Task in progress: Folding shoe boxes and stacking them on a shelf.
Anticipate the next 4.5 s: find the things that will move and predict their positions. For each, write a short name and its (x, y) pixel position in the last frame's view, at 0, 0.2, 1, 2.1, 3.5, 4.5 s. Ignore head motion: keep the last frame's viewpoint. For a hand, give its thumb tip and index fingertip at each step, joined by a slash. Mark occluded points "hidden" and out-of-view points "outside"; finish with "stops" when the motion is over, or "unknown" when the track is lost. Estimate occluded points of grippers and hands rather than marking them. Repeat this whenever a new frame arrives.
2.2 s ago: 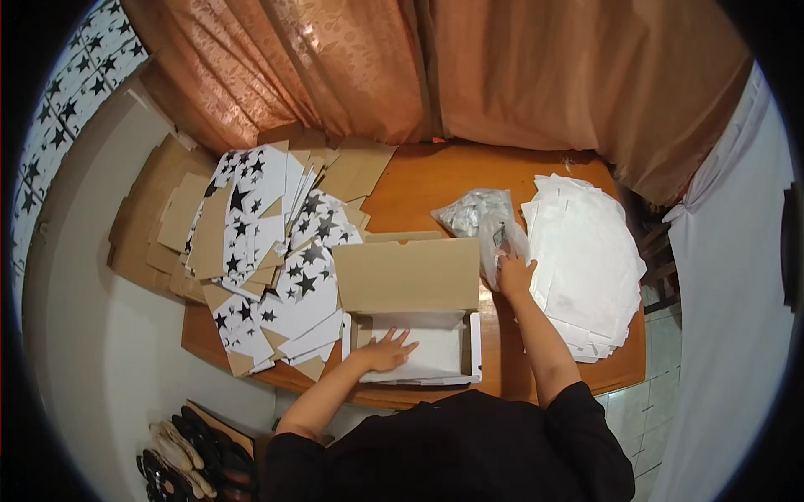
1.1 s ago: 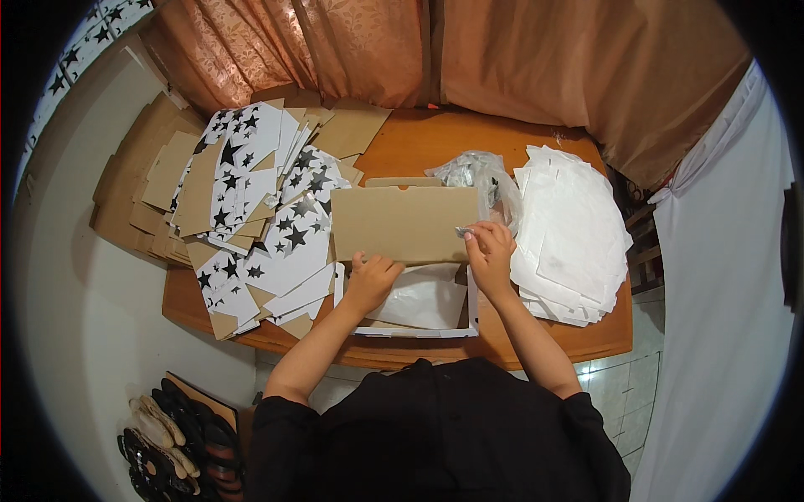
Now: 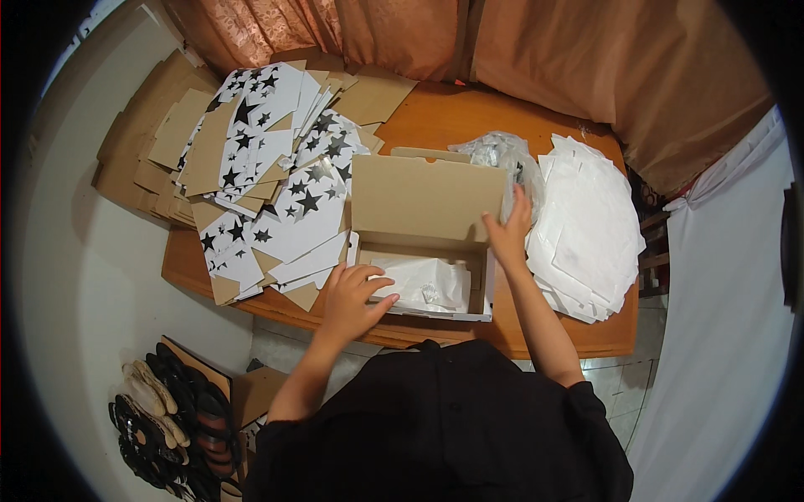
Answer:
star-patterned shoe box: (423, 248) (421, 251) (419, 266) (416, 261) (422, 250) (421, 249)
left hand: (394, 299)/(390, 282) (395, 311)/(392, 295) (411, 314)/(358, 303) (386, 299)/(376, 293) (401, 291)/(392, 286) (363, 283)/(352, 273)
right hand: (487, 213)/(505, 187) (491, 206)/(509, 190) (447, 300)/(499, 265) (462, 297)/(459, 285) (441, 295)/(435, 288) (476, 283)/(486, 222)

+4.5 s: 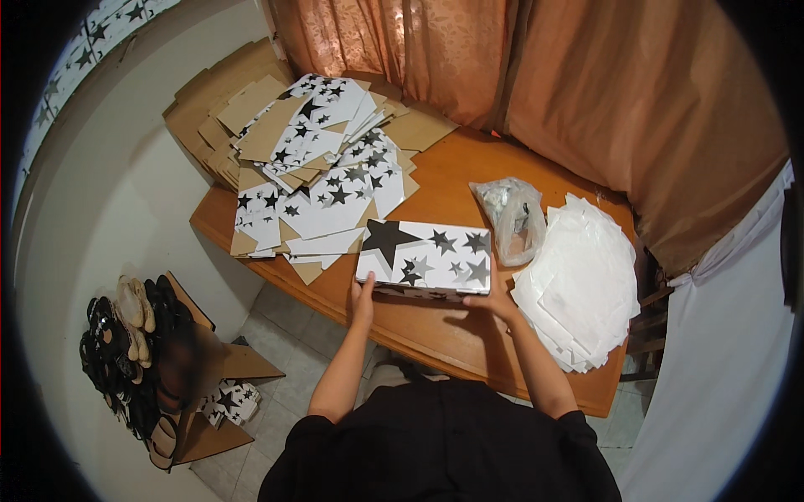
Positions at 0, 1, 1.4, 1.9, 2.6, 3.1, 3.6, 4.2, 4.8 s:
star-patterned shoe box: (425, 259) (109, 286) hidden hidden hidden hidden hidden hidden hidden
left hand: (366, 272)/(359, 264) (91, 311)/(89, 288) unknown
right hand: (465, 302)/(489, 253) (222, 358)/(181, 326) unknown

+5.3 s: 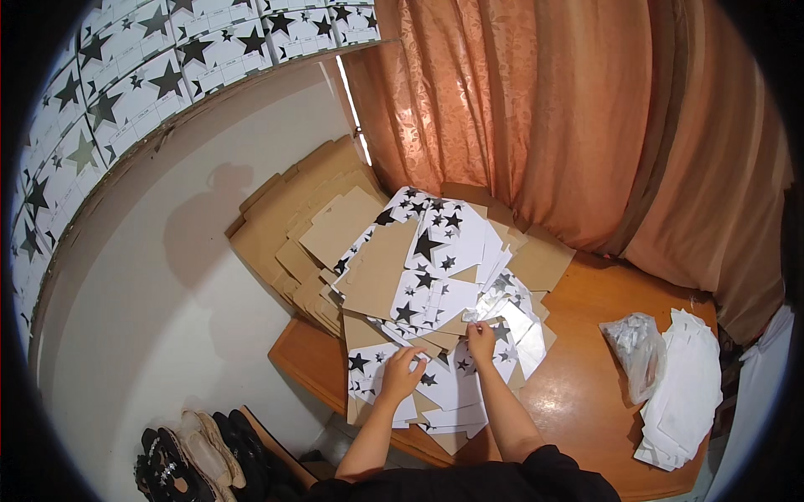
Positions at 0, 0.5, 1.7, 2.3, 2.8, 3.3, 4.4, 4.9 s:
star-patterned shoe box: (408, 261) (413, 274) (458, 388) (579, 470) (597, 444) (570, 439) (602, 440) (570, 435)
left hand: (426, 362)/(424, 347) (437, 337)/(452, 319) (300, 413)/(302, 388) (471, 470)/(483, 454) (475, 398)/(513, 372) (492, 357)/(503, 347) (562, 343)/(568, 361) (527, 363)/(530, 376)
right hand: (469, 324)/(469, 330) (480, 337)/(473, 340) (591, 439)/(590, 427) (654, 428)/(633, 420) (646, 394)/(632, 405) (644, 389)/(636, 391) (669, 418)/(659, 418) (647, 399)/(633, 396)

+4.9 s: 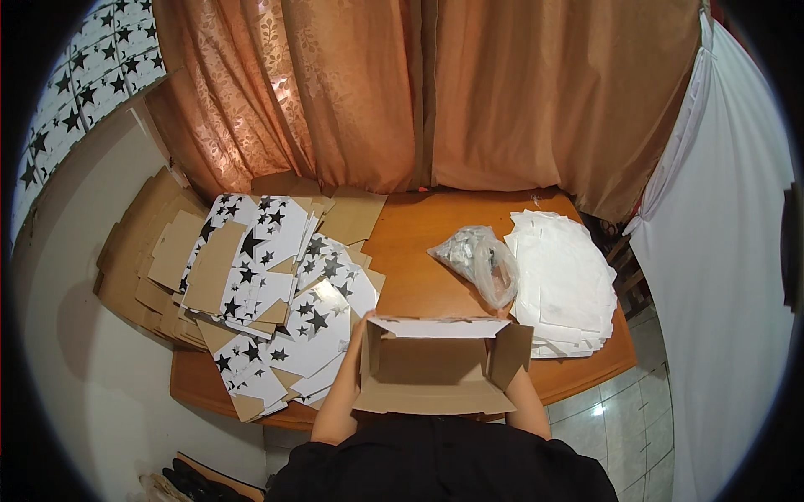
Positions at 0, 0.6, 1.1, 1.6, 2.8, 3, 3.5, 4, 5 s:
star-patterned shoe box: (437, 360) (436, 350) (436, 344) (435, 342) (426, 335) (426, 341) (420, 344) (421, 337) (422, 344)
left hand: (373, 310)/(384, 321) (368, 321)/(370, 334) (401, 344)/(411, 331) (396, 336)/(384, 316) (398, 334)/(399, 309) (399, 341)/(406, 318) (320, 324)/(306, 307) (391, 343)/(352, 317) (379, 328)/(354, 321)
right hand: (506, 299)/(491, 302) (509, 313)/(492, 313) (499, 323)/(503, 326) (500, 324)/(499, 321) (464, 340)/(466, 316) (461, 342)/(461, 325) (469, 322)/(474, 302) (463, 315)/(466, 300) (459, 320)/(473, 299)

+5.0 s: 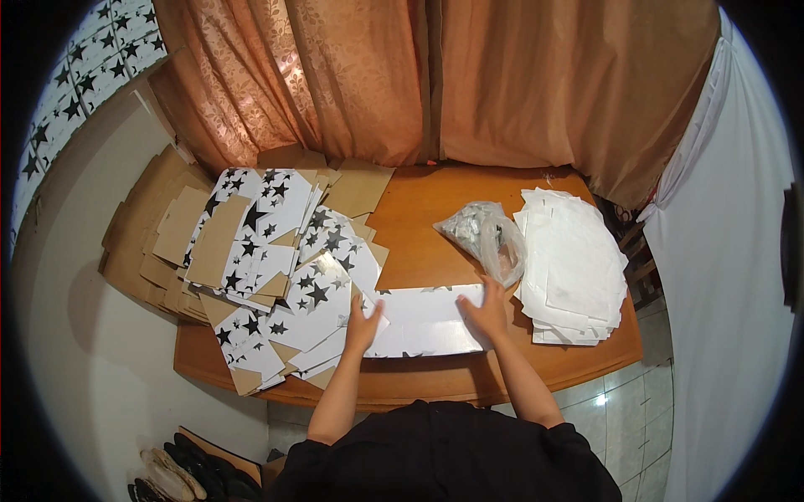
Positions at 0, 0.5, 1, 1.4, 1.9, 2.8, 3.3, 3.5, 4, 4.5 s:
star-patterned shoe box: (425, 321) (434, 300) (438, 328) (437, 317) (446, 303) (438, 299) (439, 302) (446, 301) stops
white tissue paper sheet: (573, 261) (573, 261) (573, 261) (573, 261) (573, 261) (573, 261) (573, 261) (573, 261) (575, 267) (585, 307)
left hand: (381, 303)/(357, 295) (307, 307)/(337, 290) (375, 344)/(364, 316) (382, 360)/(366, 320) (407, 364)/(406, 350) (457, 352)/(470, 341) (423, 369)/(431, 347) (432, 345)/(434, 335) (459, 334)/(466, 314) (559, 337)/(578, 308)
right hand: (463, 298)/(479, 278) (550, 267)/(511, 267) (501, 321)/(496, 303) (504, 339)/(495, 302) (482, 361)/(482, 356) (473, 351)/(476, 342) (478, 354)/(478, 351) (519, 343)/(520, 338) (550, 312)/(551, 302) (595, 352)/(594, 345)

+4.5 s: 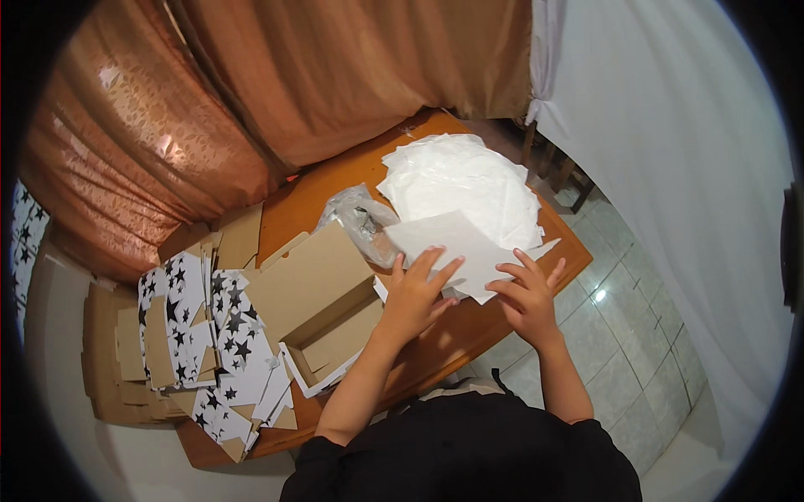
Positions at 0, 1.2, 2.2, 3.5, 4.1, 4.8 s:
white tissue paper sheet: (459, 254) (314, 334) (329, 326) (354, 335) (333, 328) (345, 334)
left hand: (451, 295)/(453, 258) (254, 324)/(260, 329) (361, 334)/(370, 315) (376, 354)/(382, 357) (351, 375)/(350, 369) (349, 336)/(344, 324)
right hand: (501, 294)/(494, 288) (389, 312)/(401, 326) (398, 317)/(404, 306) (385, 249)/(380, 241) (375, 243)/(375, 233) (401, 250)/(397, 248)

